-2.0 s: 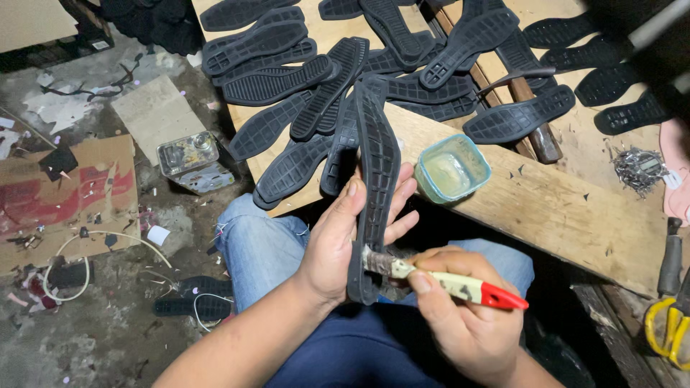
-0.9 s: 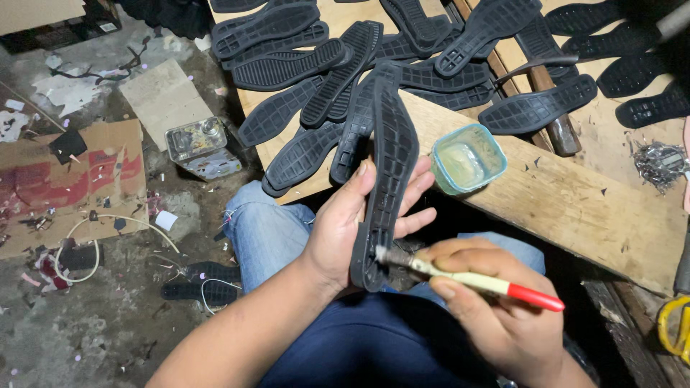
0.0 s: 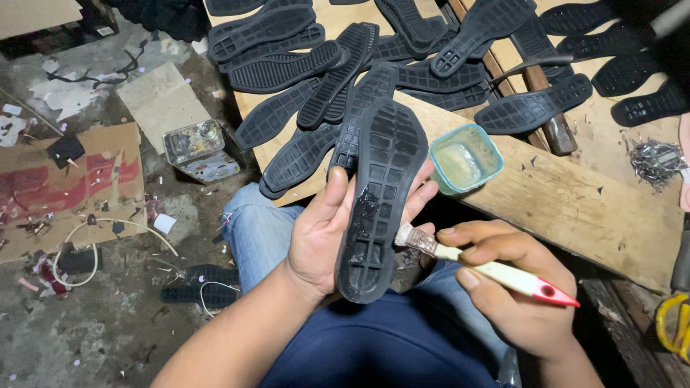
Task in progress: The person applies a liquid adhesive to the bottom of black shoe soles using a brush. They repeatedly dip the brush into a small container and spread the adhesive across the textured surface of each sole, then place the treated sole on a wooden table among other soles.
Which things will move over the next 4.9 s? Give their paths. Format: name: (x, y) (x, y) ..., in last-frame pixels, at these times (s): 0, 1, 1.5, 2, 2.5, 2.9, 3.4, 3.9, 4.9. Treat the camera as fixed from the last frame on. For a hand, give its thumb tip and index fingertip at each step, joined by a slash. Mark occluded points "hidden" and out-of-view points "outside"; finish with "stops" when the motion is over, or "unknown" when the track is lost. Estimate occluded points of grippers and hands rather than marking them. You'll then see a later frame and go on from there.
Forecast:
black rubber shoe sole: (379, 199) (365, 177) (349, 155) (319, 178) (301, 226) (340, 224) (369, 222) (371, 220) (358, 235)
cream brush with red tip: (485, 268) (480, 303) (424, 332) (558, 246) (476, 159) (527, 189) (468, 277) (448, 285) (513, 233)
left hand: (334, 167)/(406, 149) (332, 155)/(386, 130) (314, 151)/(361, 111) (240, 175)/(325, 129) (231, 172)/(336, 144) (299, 168)/(362, 147) (341, 173)/(406, 170) (340, 158)/(398, 150) (337, 188)/(396, 188)
right hand: (465, 278)/(469, 257) (447, 301)/(451, 279) (404, 320)/(408, 306) (522, 236)/(527, 218) (458, 168)/(468, 159) (508, 192)/(507, 185) (441, 275)/(445, 257) (421, 281)/(429, 263) (483, 227)/(496, 207)

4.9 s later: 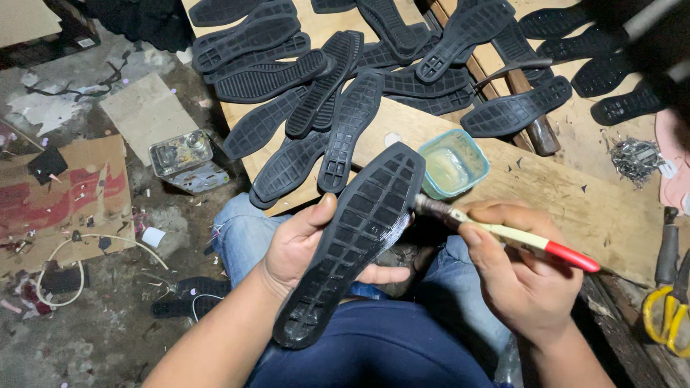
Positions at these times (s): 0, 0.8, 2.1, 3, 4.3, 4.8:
black rubber shoe sole: (350, 241) (293, 258) (323, 280) (322, 282) (287, 255) (329, 243)
cream brush with red tip: (502, 234) (478, 159) (464, 211) (415, 257) (456, 157) (507, 185)
left hand: (327, 196)/(386, 194) (264, 189)/(343, 180) (319, 223)/(372, 202) (326, 226)/(375, 204) (260, 194)/(310, 183) (310, 185)/(342, 154)
right hand: (473, 229)/(484, 209) (467, 166)/(474, 156) (438, 221)/(443, 207) (392, 251)/(394, 233) (443, 167)/(456, 157) (487, 178)/(482, 176)

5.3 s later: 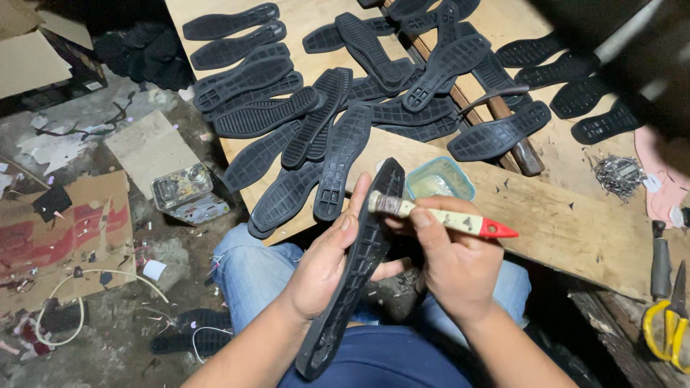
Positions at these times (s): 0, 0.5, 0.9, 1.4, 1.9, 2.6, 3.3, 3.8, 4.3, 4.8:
black rubber shoe sole: (354, 269) (349, 274) (348, 268) (350, 264) (351, 261) (358, 239) (344, 259) (337, 271) (336, 279) (330, 269)
cream brush with red tip: (442, 218) (449, 206) (410, 268) (398, 289) (392, 315) (378, 309) (380, 308) (446, 223) (439, 214) (469, 212)
left hand: (348, 218)/(369, 181) (353, 222)/(382, 186) (343, 210)/(362, 176) (341, 206)/(360, 174) (340, 205)/(362, 175) (315, 181)/(362, 161) (298, 198)/(366, 181) (293, 211)/(373, 206) (296, 217)/(372, 211) (276, 209)/(366, 211)
right hand: (421, 219)/(421, 205) (431, 210)/(429, 193) (386, 272)/(387, 255) (375, 294)/(372, 277) (364, 316)/(365, 298) (355, 306)/(349, 288) (354, 298)/(355, 284) (418, 226)/(419, 214) (417, 214)/(420, 205) (447, 213)/(451, 197)

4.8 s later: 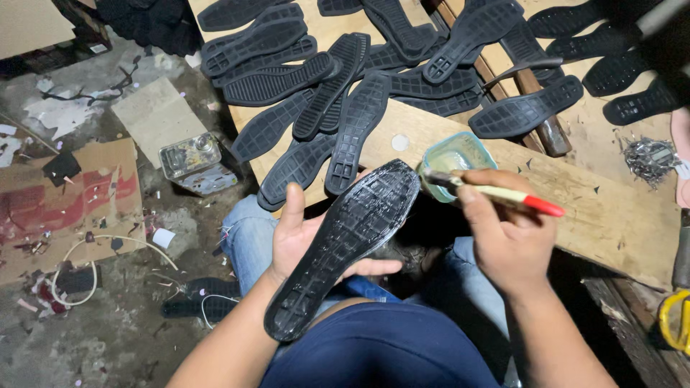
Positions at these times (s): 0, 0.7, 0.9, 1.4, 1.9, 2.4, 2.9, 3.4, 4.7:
black rubber shoe sole: (341, 246) (373, 160) (368, 164) (362, 158) (354, 153) (349, 165) (366, 206) (321, 229) (365, 196)
cream brush with red tip: (491, 193) (373, 277) (384, 277) (383, 284) (389, 296) (398, 290) (432, 237) (550, 178) (518, 193)
left hand: (288, 183)/(380, 188) (314, 106)/(398, 98) (306, 108)/(392, 97) (304, 108)/(384, 93) (292, 101)/(370, 81) (288, 110)/(371, 91) (314, 144)/(405, 144) (278, 162)/(340, 152) (299, 155)/(365, 124)
right hand: (466, 194)/(471, 177) (364, 287)/(360, 265) (365, 276)/(363, 258) (366, 284)/(358, 267) (377, 296)/(370, 280) (374, 293)/(375, 277) (415, 243)/(413, 228) (529, 173)/(528, 168) (410, 308)/(383, 246)

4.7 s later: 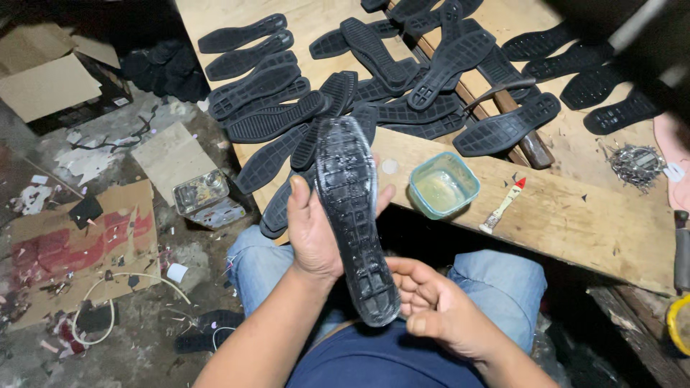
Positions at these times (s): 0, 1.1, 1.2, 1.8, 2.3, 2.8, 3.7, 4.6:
black rubber shoe sole: (356, 216) (415, 243) (397, 267) (350, 251) (329, 253) (326, 254) (373, 229) (369, 253)
cream brush with red tip: (503, 206) (503, 206) (503, 206) (509, 204) (518, 173) (469, 176) (445, 256) (483, 232)
left hand: (290, 181)/(351, 149) (289, 214)/(347, 210) (310, 214)/(371, 218) (314, 205)/(386, 194) (296, 214)/(347, 189) (272, 219)/(343, 197) (318, 241)/(362, 172) (289, 226)/(390, 200)
right hand: (405, 322)/(379, 263) (567, 261)/(507, 236) (549, 258)/(484, 232) (495, 202)/(540, 187) (508, 181)/(509, 178) (456, 179)/(464, 171) (431, 259)/(431, 247) (457, 235)/(467, 214)

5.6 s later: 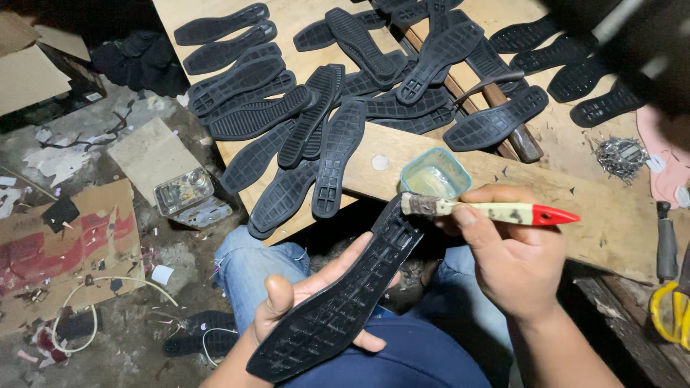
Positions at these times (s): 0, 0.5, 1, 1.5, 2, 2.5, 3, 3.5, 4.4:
black rubber shoe sole: (343, 296) (321, 268) (303, 212) (359, 132) (386, 78) (425, 18) (413, 55) (428, 10) (500, 9)
cream brush with red tip: (487, 211) (533, 200) (567, 232) (571, 210) (564, 206) (542, 221) (542, 234) (537, 236) (517, 254)
left hand: (268, 276)/(373, 244) (253, 236)/(346, 224) (244, 196)/(312, 176) (296, 122)/(342, 89) (325, 47)/(359, 37) outside (364, 59)/(367, 64) (402, 34)/(415, 18) (487, 5)/(486, 8)
right hand: (465, 213)/(470, 199) (514, 199)/(518, 188) (581, 233)/(565, 225) (605, 219)/(573, 210) (611, 220)/(569, 205) (593, 238)/(553, 215) (594, 246)/(554, 219) (586, 254)/(539, 225) (547, 263)/(519, 242)

